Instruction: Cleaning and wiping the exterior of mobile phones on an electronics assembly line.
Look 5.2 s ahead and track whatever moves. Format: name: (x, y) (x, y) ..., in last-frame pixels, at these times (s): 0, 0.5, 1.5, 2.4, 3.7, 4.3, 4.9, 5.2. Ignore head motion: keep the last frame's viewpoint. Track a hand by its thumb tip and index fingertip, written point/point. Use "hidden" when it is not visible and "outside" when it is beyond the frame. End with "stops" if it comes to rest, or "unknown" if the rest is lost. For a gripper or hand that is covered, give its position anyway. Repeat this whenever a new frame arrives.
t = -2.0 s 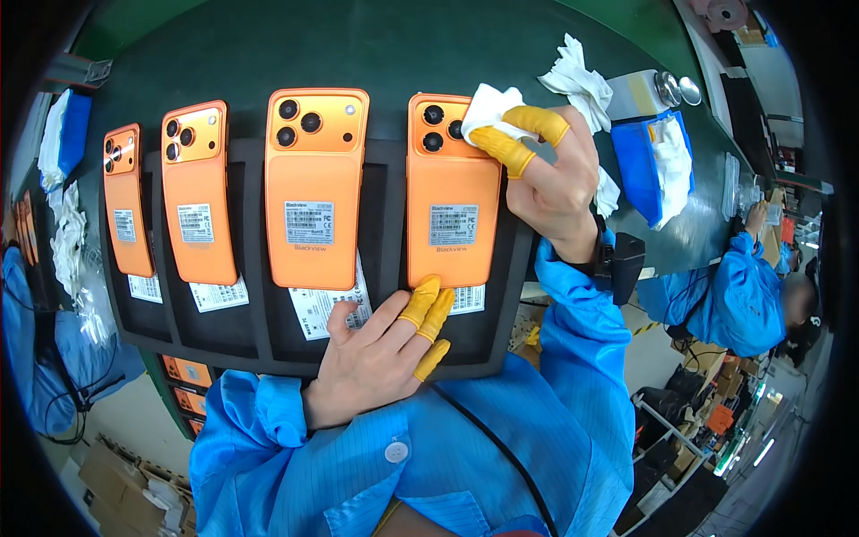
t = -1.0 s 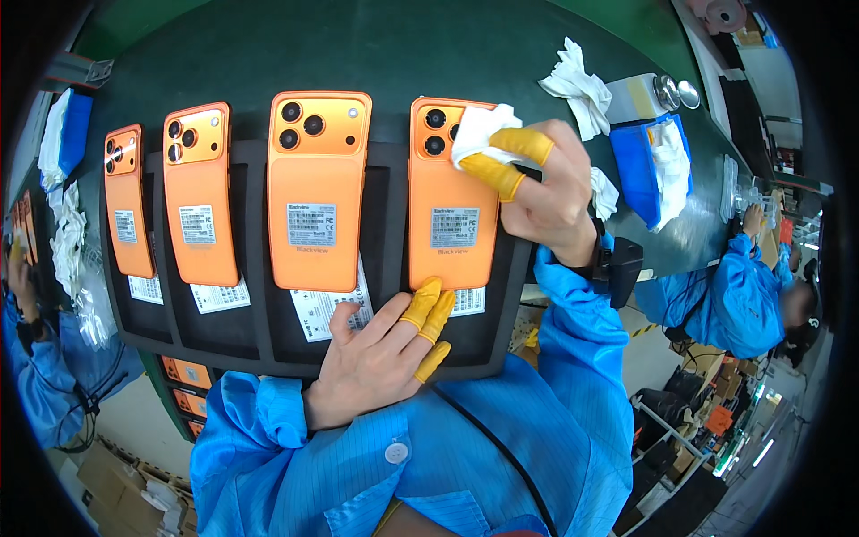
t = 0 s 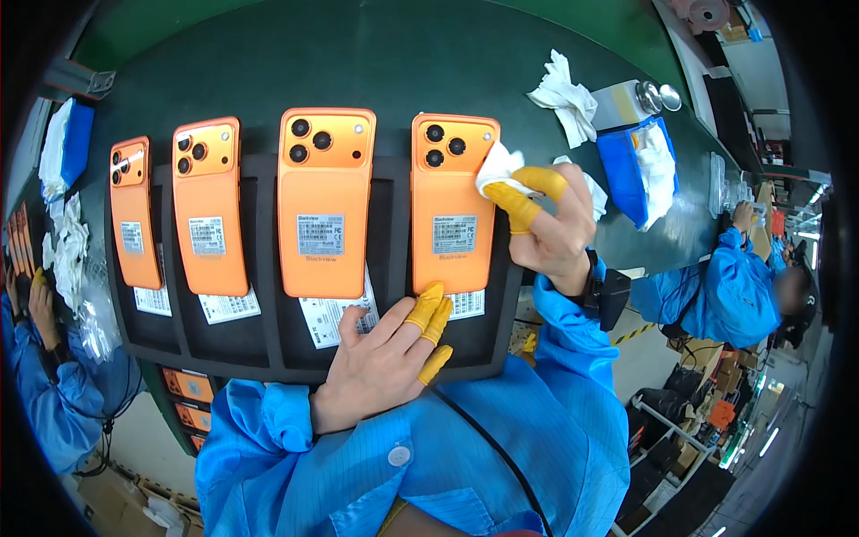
folded white cleaning wipe: (501, 168) (660, 101) (356, 111) (359, 111) (377, 131) (364, 133) (353, 133) (386, 126)
left hand: (437, 354)/(429, 323) (431, 362)/(425, 333) (395, 359)/(389, 338) (361, 334)/(353, 328) (357, 333)/(351, 325) (351, 330)/(349, 323) (358, 325)/(345, 315) (352, 326)/(348, 323)
right hand: (528, 206)/(511, 179) (657, 125)/(657, 111) (379, 156)/(372, 143) (385, 162)/(377, 146) (396, 185)/(382, 166) (388, 180)/(376, 165) (380, 185)/(378, 173) (408, 177)/(394, 158)

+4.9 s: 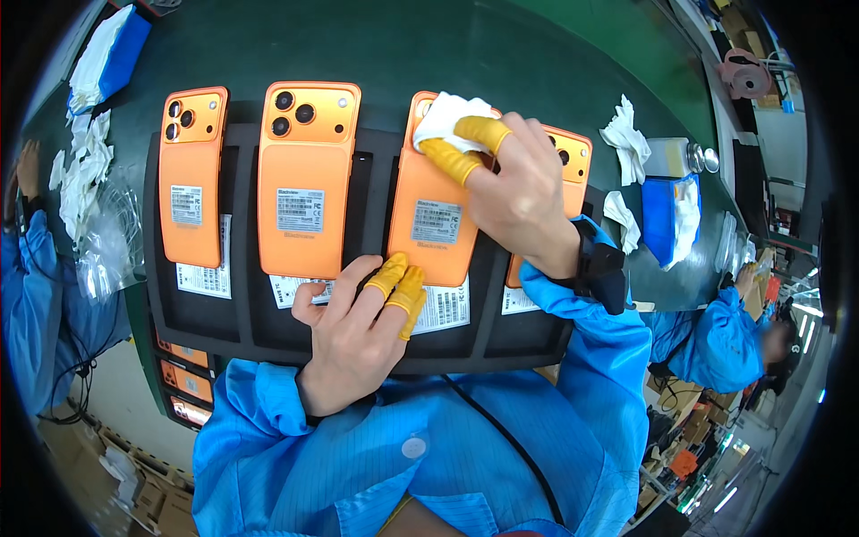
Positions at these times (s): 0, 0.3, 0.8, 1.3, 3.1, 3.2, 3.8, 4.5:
folded white cleaning wipe: (450, 121) (483, 123) (482, 126) (478, 113) (498, 159) (495, 163) (705, 158) (448, 99)
left hand: (405, 308)/(396, 296) (398, 308)/(397, 305) (395, 308)/(396, 301) (395, 308)/(398, 297) (404, 303)/(405, 292) (406, 303)/(407, 290) (409, 305)/(409, 281) (332, 294)/(290, 246)
right hand: (463, 176)/(466, 165) (489, 175)/(485, 155) (488, 168)/(488, 157) (484, 161)/(484, 148) (517, 203)/(496, 171) (519, 209)/(495, 175) (691, 186)/(697, 165) (487, 144)/(477, 136)

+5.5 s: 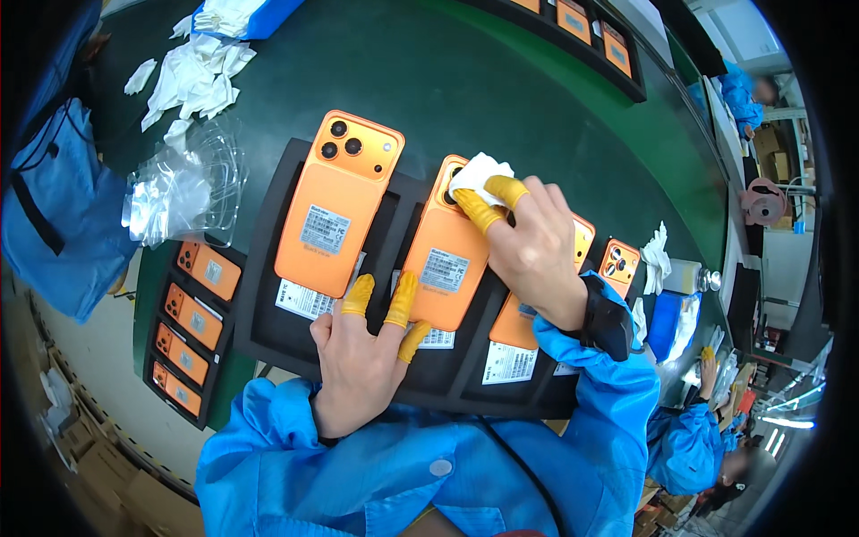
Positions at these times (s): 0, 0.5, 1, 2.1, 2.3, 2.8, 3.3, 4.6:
folded white cleaning wipe: (479, 177) (475, 159) (466, 177) (491, 186) (498, 179) (487, 165) (482, 183) (503, 198)
left hand: (411, 336)/(403, 289) (410, 333)/(402, 289) (412, 331)/(400, 292) (413, 331)/(402, 286) (413, 332)/(403, 285) (426, 327)/(417, 295) (414, 333)/(405, 287) (409, 330)/(401, 285)
right hand: (486, 223)/(481, 207) (484, 204)/(479, 183) (469, 229)/(466, 212) (499, 229)/(498, 218) (500, 226)/(498, 213) (495, 207)/(492, 194) (485, 238)/(481, 220) (505, 239)/(496, 218)

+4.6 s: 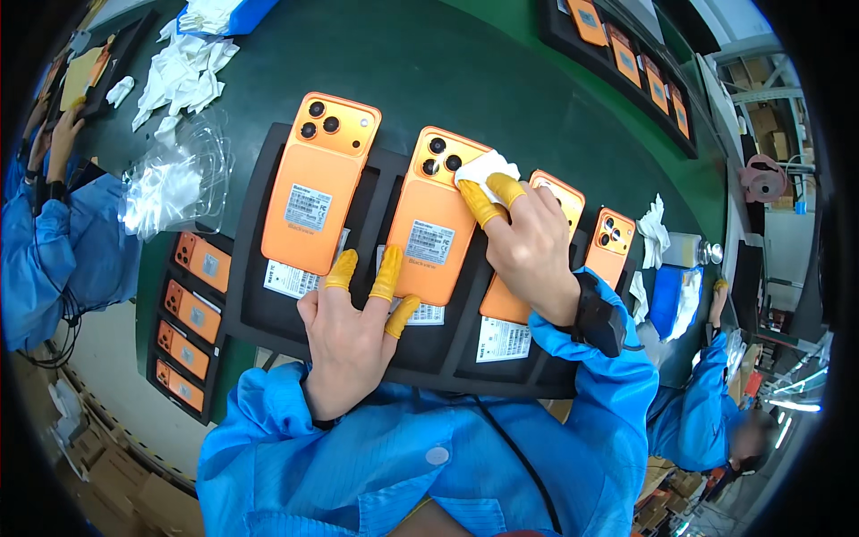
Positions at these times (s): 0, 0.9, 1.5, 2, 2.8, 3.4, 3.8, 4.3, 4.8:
folded white cleaning wipe: (486, 170) (638, 198) (705, 251) (552, 132) (355, 105) (355, 107) (355, 116) (358, 130) (375, 115)
left hand: (398, 310)/(386, 263) (384, 300)/(374, 251) (406, 308)/(399, 261) (355, 288)/(315, 238) (350, 293)/(312, 246) stops
right hand: (490, 213)/(480, 191) (635, 243)/(638, 237) (695, 265)/(701, 248) (579, 187)/(554, 141) (366, 150)/(359, 138) (374, 152)/(356, 142) (368, 168)/(358, 153) (371, 177)/(359, 163) (392, 165)/(383, 157)

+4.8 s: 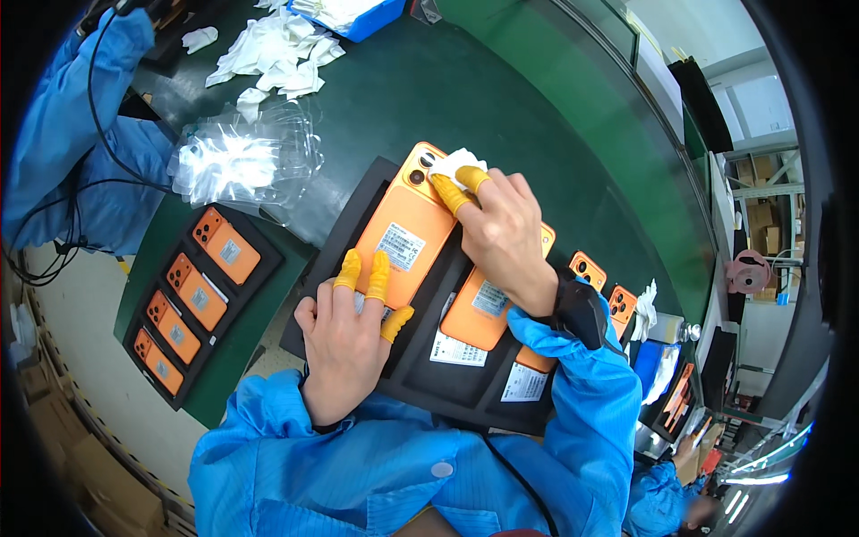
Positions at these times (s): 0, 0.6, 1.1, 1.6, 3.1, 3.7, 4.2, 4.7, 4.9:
black foam tray with four orange phones: (474, 314) (474, 314) (474, 314) (474, 314) (475, 329) (482, 325) (490, 320) (489, 334) (491, 335)
folded white cleaning wipe: (458, 166) (475, 179) (455, 204) (705, 393) (669, 373) stops
left hand: (395, 318)/(378, 268) (389, 317)/(373, 269) (382, 305)/(366, 248) (308, 259)/(303, 223) (269, 209)/(298, 230) (284, 233)/(312, 241) (355, 313)/(331, 243) (360, 318)/(331, 255) (357, 311)/(333, 253)
right hand: (466, 217)/(461, 208) (478, 228)/(470, 215) (452, 255)/(455, 244) (686, 394)/(702, 390) (604, 383)/(598, 371) (611, 381)/(600, 374) (603, 388)/(604, 376) (603, 394)/(604, 383) (604, 394)/(605, 384)

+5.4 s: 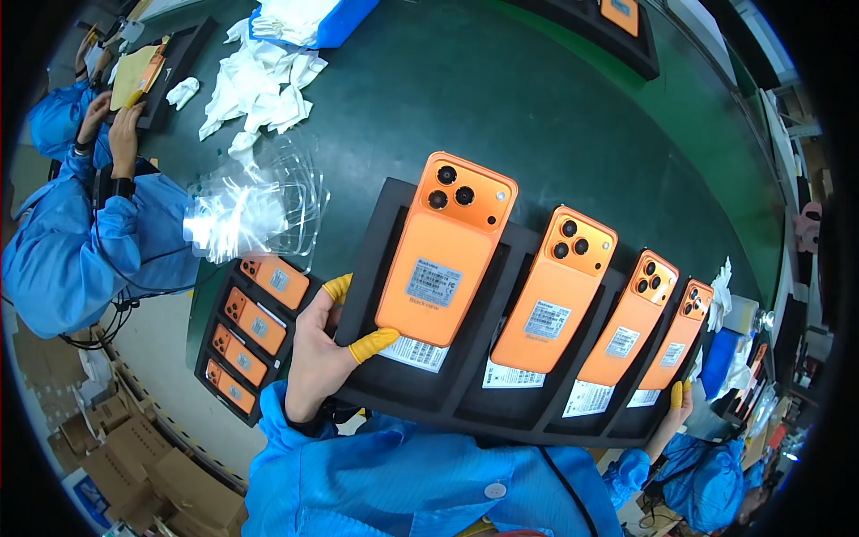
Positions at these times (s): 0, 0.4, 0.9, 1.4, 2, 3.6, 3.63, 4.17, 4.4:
black foam tray with four orange phones: (552, 332) (550, 337) (537, 340) (532, 347) (529, 337) (733, 181) (741, 190) (766, 232) (770, 231)
left hand: (398, 336)/(367, 280) (392, 335)/(362, 278) (380, 330)/(352, 278) (358, 323)/(331, 272) (321, 303)/(299, 260) (653, 71)/(634, 42) (664, 78)/(645, 49) (746, 164)/(729, 158) (746, 170)/(733, 139)
right hand: (675, 385)/(675, 371) (671, 389)/(675, 375) (666, 387)/(674, 371) (659, 384)/(670, 368) (650, 383)/(663, 366) (771, 222)/(770, 215) (779, 228)/(779, 217) (630, 332)/(638, 321) (619, 333)/(629, 318)

